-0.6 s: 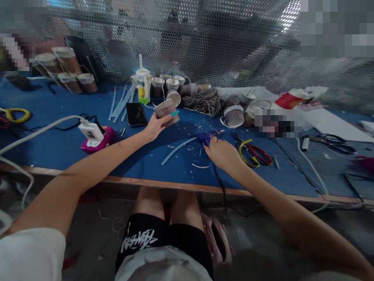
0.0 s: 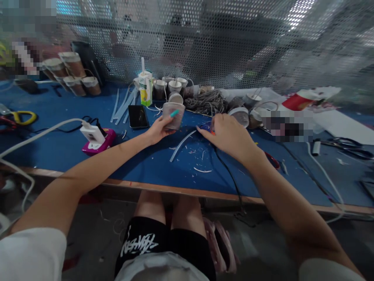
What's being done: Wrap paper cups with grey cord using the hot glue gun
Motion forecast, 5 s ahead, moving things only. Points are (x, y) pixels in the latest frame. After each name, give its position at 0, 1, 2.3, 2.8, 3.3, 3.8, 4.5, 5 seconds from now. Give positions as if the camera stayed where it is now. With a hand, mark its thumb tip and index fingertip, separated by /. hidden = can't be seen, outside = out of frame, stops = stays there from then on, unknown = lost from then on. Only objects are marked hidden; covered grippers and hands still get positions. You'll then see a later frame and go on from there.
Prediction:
paper cup with grey wrapping: (173, 116) (179, 124) (176, 124) (173, 119) (166, 110) stops
translucent white striped mesh sheet: (240, 94) (240, 94) hidden (253, 17) (197, 116) (194, 132) (196, 126) (196, 117)
left hand: (181, 120)/(179, 117) (189, 141)/(184, 111) (188, 138)/(178, 122) (180, 133)/(174, 118) (175, 124)/(165, 103) (192, 132)/(185, 120) (192, 141)/(193, 117) (194, 143)/(194, 131)
right hand: (206, 133)/(214, 126) (195, 123)/(187, 121) unknown

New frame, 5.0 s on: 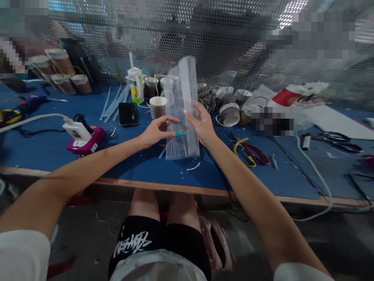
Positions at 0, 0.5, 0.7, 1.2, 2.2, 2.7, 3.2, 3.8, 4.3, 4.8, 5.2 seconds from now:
translucent white striped mesh sheet: (183, 111) (179, 117) (179, 119) (181, 119) (170, 112) (170, 107) (163, 100) (167, 108) stops
scissors with yellow and red handles: (248, 151) (248, 151) (248, 151) (248, 151) (257, 147) (238, 138) (215, 127) (207, 131) (205, 133) (204, 133) (201, 133)
left hand: (185, 139)/(185, 126) (185, 151)/(188, 146) (185, 154)/(188, 149) (181, 155)/(193, 144) (185, 142)/(189, 117) (181, 134)/(183, 108) (177, 127)/(180, 100) (180, 136)/(186, 107) (181, 138)/(189, 108) (181, 138)/(188, 109) (181, 141)/(190, 112)
right hand: (190, 112)/(193, 105) (190, 113)/(190, 109) (188, 113)/(189, 110) (196, 112)/(198, 111) (257, 153)/(262, 157) unknown

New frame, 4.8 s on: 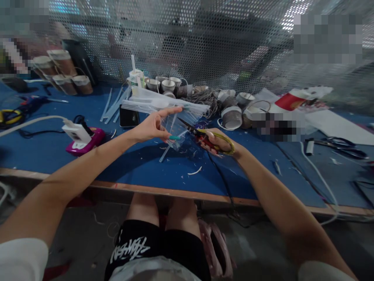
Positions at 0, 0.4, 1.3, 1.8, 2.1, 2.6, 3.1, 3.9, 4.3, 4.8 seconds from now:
scissors with yellow and red handles: (205, 137) (203, 138) (202, 138) (199, 138) (197, 138) (196, 140) (196, 140) stops
left hand: (182, 141)/(190, 113) (182, 144)/(191, 115) (184, 132)/(187, 117) (187, 137)/(189, 115) (186, 138)/(190, 115) (187, 142)/(192, 118) (189, 144)/(194, 123) (187, 137)/(187, 117) (194, 139)/(191, 116) (191, 141)/(190, 108)
right hand: (211, 137)/(207, 145) (209, 140)/(207, 148) (211, 138)/(204, 146) (205, 136)/(201, 147) (201, 140)/(203, 147) (199, 141)/(201, 148) (202, 142)/(199, 149) (200, 141)/(200, 150) (199, 145)/(195, 149) (200, 143)/(198, 149)

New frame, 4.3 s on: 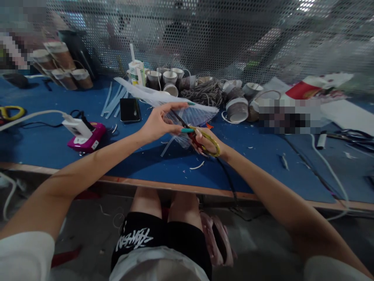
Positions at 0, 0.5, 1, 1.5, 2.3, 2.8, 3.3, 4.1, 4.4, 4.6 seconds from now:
translucent white striped mesh sheet: (172, 108) (173, 104) (171, 105) (170, 98) (172, 103) (170, 106) (170, 107) (180, 98) (179, 104) (180, 106)
scissors with yellow and red handles: (196, 135) (195, 133) (202, 133) (200, 133) (198, 132) (198, 130) (204, 130) (206, 131) (205, 132) (202, 132)
left hand: (197, 132)/(193, 108) (193, 135)/(192, 100) (186, 126)/(189, 102) (188, 135)/(194, 104) (189, 143)/(196, 104) (180, 103)/(182, 105) (181, 116)/(181, 102) (183, 124)/(184, 86) (183, 131)/(190, 92) (185, 133)/(192, 97)
right hand: (202, 139)/(197, 144) (202, 137)/(201, 144) (211, 129)/(201, 143) (206, 132)/(198, 142) (199, 137)/(204, 143) (202, 134)/(206, 143) (211, 125)/(204, 141) (213, 134)/(205, 140) (212, 134)/(203, 141) (209, 139)/(204, 143)

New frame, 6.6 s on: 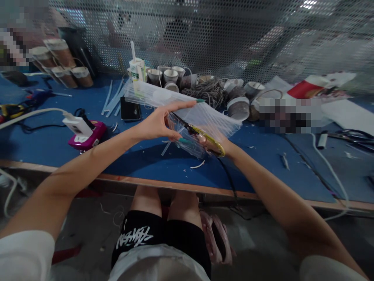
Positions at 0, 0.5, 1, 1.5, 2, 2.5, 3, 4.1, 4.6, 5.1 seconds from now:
left hand: (192, 143)/(202, 108) (192, 140)/(199, 98) (188, 125)/(193, 103) (192, 133)/(199, 106) (194, 139)/(200, 108) (193, 132)/(200, 102) (189, 114)/(187, 101) (189, 129)/(192, 96) (190, 133)/(195, 101) (192, 137)/(197, 104)
right hand: (201, 143)/(206, 145) (200, 140)/(206, 142) (206, 136)/(204, 140) (203, 139)/(200, 142) (194, 141)/(202, 142) (198, 139)/(204, 140) (198, 135)/(204, 139) (205, 136)/(206, 140) (200, 139)/(199, 140) (200, 137)/(201, 142)

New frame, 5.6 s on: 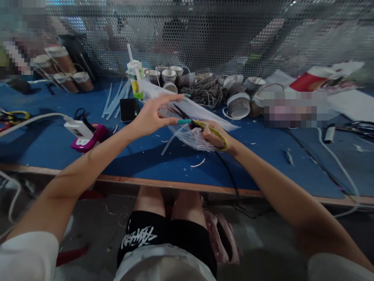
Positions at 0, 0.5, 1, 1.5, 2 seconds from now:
left hand: (189, 126)/(192, 99) (189, 133)/(194, 107) (192, 137)/(198, 107) (185, 107)/(191, 100) (187, 127)/(190, 108)
right hand: (198, 133)/(199, 137) (203, 135)/(195, 139) (201, 137)/(204, 140) (202, 134)/(205, 138) (202, 132)/(206, 142)

